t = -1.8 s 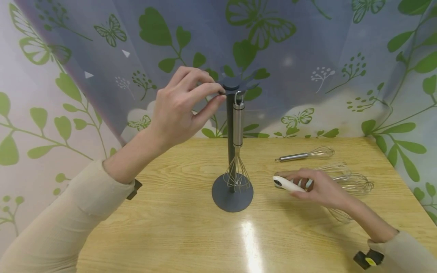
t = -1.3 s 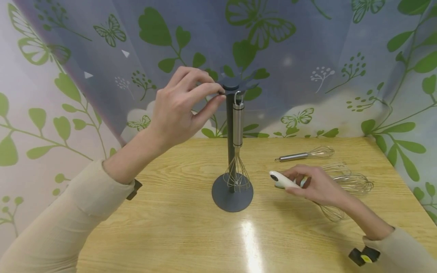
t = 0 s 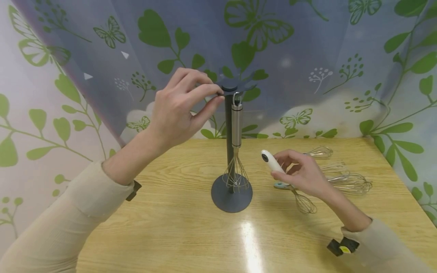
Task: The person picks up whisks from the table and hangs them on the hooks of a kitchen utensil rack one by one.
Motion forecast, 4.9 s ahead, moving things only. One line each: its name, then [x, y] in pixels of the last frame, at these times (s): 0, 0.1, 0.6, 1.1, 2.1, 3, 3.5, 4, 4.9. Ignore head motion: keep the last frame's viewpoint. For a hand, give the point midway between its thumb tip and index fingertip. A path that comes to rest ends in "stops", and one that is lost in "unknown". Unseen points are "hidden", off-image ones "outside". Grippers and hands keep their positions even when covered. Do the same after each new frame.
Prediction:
white-handled whisk: [277, 168] [276, 167] [274, 163] [273, 158] [273, 149] [270, 142] [267, 136] [270, 124] [274, 111]
right hand: [270, 166] [269, 166] [268, 161] [267, 156] [268, 148] [266, 142] [263, 135] [266, 124] [269, 110]

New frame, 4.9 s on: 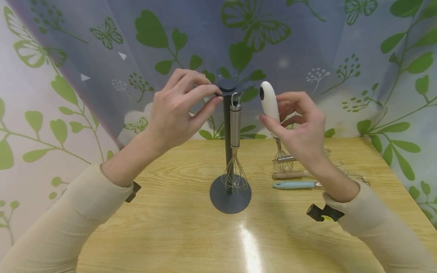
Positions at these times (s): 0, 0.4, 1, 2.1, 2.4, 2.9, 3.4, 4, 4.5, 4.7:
right hand: [267, 110] [266, 106] [264, 103] [263, 103] [264, 102] [264, 101] [264, 101] [264, 103] [261, 106] [260, 107]

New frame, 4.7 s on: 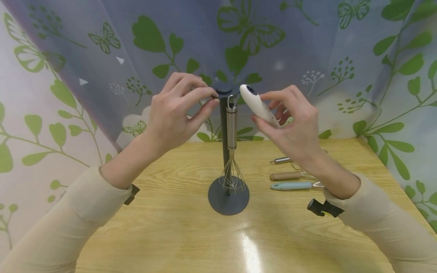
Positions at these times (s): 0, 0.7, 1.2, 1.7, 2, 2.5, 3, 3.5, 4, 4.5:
white-handled whisk: [263, 111] [259, 115] [255, 116] [252, 117] [251, 118] [250, 118] [250, 118] [250, 120] stops
right hand: [256, 110] [255, 113] [253, 114] [250, 115] [249, 116] [248, 116] [248, 116] [252, 122] [261, 133] [269, 141]

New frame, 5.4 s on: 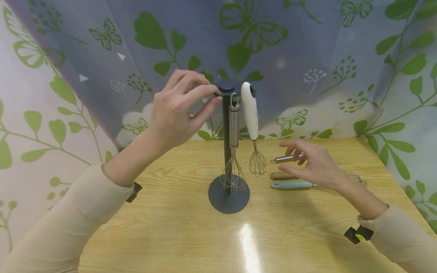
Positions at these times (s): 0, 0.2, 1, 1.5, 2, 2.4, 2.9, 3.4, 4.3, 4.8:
right hand: [277, 156] [278, 159] [280, 169] [282, 173] [283, 177] [283, 179] [284, 183] stops

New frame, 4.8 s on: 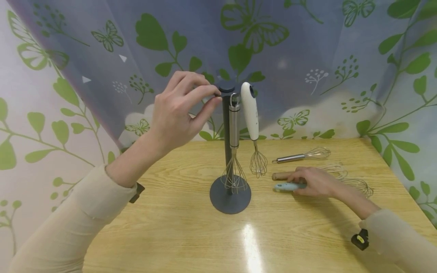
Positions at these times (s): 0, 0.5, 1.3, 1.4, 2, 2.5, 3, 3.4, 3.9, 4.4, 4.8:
light blue-handled whisk: [299, 187] [299, 183] [299, 180] [299, 180] [298, 177] [298, 177] [297, 174] [295, 171] [293, 166] [288, 158] [281, 154]
right hand: [287, 186] [288, 182] [288, 177] [288, 177] [288, 174] [287, 173] [286, 171] [285, 168] [283, 162] [279, 156] [273, 151]

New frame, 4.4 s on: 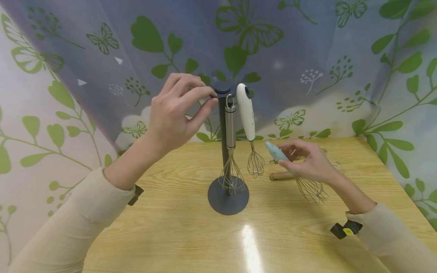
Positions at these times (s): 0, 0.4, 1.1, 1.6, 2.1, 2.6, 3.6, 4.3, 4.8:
light blue-handled whisk: [283, 158] [277, 154] [273, 145] [272, 138] [270, 132] [270, 127] [270, 108] [267, 98] [264, 95]
right hand: [276, 156] [270, 151] [268, 143] [267, 136] [266, 130] [266, 125] [269, 107] [265, 98] [261, 95]

